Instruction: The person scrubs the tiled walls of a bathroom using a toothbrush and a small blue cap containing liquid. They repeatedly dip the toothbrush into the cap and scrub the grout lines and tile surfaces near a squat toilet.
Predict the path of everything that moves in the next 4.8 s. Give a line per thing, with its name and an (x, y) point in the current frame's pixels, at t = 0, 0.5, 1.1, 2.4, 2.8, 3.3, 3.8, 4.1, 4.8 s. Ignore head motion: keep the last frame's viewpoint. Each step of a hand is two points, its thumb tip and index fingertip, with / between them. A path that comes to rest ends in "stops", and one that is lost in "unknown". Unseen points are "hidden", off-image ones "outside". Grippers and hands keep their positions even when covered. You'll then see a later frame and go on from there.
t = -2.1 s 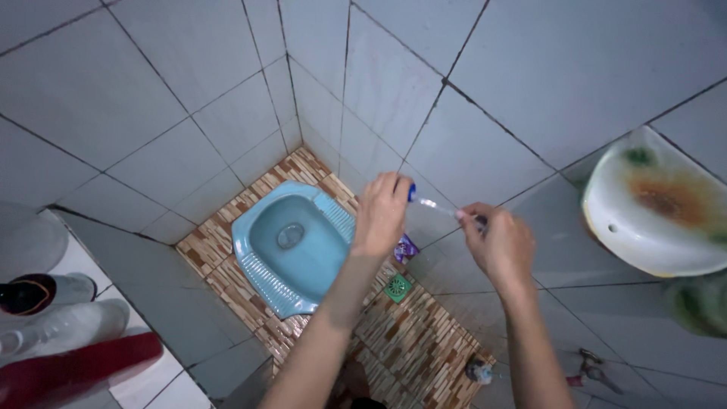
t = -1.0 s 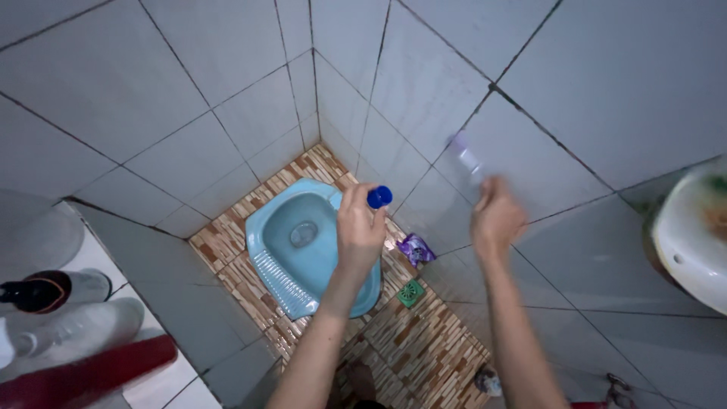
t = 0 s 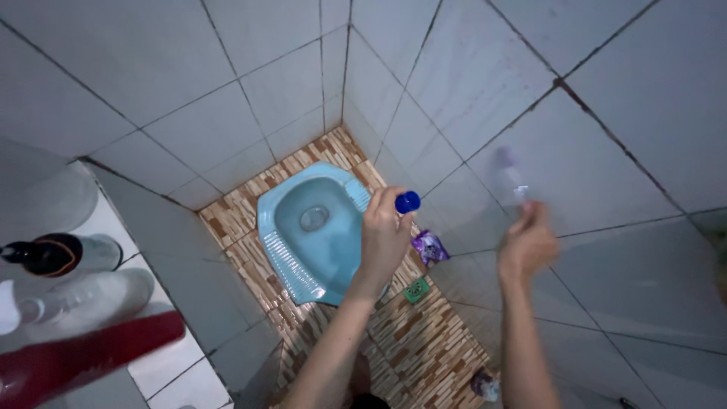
small blue cap: (407, 202) (404, 191) hidden (410, 166) (401, 162) (390, 167) (390, 173) (393, 169) (392, 158)
purple and white toothbrush: (520, 191) (484, 197) (481, 184) (499, 148) (507, 129) (468, 152) (459, 184) (504, 176) (455, 156)
left hand: (413, 216)/(406, 195) (403, 202)/(403, 179) (429, 169)/(445, 151) (413, 177)/(408, 155) (405, 177)/(400, 155) (395, 180)/(387, 158) (396, 184)/(385, 161) (398, 182)/(389, 160) (396, 168)/(391, 144)
right hand: (526, 213)/(527, 217) (500, 211)/(499, 220) (498, 188)/(504, 192) (504, 168)/(502, 169) (496, 156)/(496, 161) (484, 163)/(483, 168) (474, 186)/(478, 187) (503, 193)/(503, 195) (469, 166)/(468, 171)

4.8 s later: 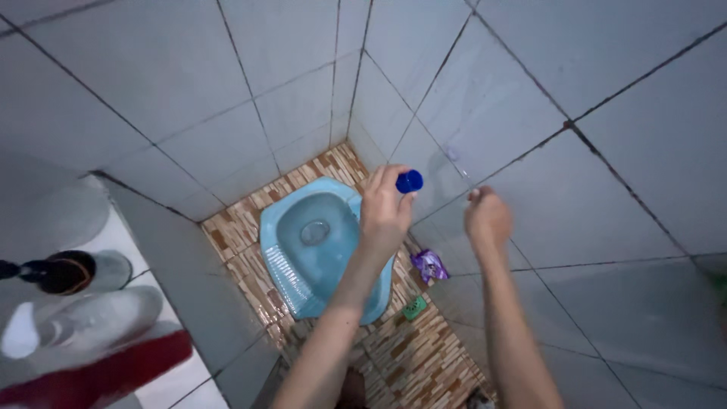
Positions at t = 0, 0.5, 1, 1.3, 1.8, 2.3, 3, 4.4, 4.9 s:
small blue cap: (409, 182) (441, 164) (462, 99) (429, 144) (410, 158) (402, 164) (395, 161) (385, 157) (363, 168)
purple and white toothbrush: (466, 177) (494, 184) (528, 133) (519, 129) (515, 138) (490, 177) (472, 149) (512, 84) (483, 80)
left hand: (412, 192)/(409, 168) (434, 175)/(444, 153) (445, 113)/(459, 88) (426, 155)/(431, 132) (410, 169)/(411, 144) (402, 178)/(400, 155) (394, 174)/(392, 150) (386, 168)/(383, 144) (369, 177)/(363, 155)
right hand: (480, 188)/(478, 192) (522, 189)/(518, 184) (532, 157)/(532, 159) (516, 164)/(515, 165) (500, 172)/(497, 176) (493, 197)/(493, 198) (481, 168)/(481, 173) (504, 124)/(500, 134) (486, 113)/(483, 122)

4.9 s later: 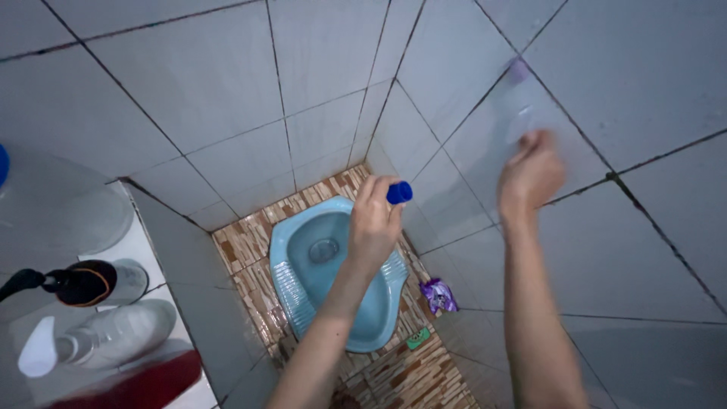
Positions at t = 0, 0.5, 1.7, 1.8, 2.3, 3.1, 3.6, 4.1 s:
small blue cap: (399, 192) (392, 202) (397, 217) (399, 220) (409, 227) (422, 240) (427, 238) (430, 244)
purple and white toothbrush: (524, 114) (498, 142) (491, 210) (501, 216) (518, 231) (522, 244) (526, 247) (525, 252)
left hand: (403, 202)/(400, 179) (398, 213)/(391, 191) (405, 228)/(389, 208) (408, 230)/(392, 209) (420, 244)/(401, 219) (434, 257)/(415, 229) (439, 256)/(419, 229) (443, 260)/(424, 232)
right hand: (523, 147)/(518, 156) (498, 169)/(497, 178) (495, 238)/(480, 232) (504, 246)/(488, 237) (521, 265)/(503, 253) (523, 277)/(506, 262) (526, 279)/(509, 266) (526, 285)/(509, 270)

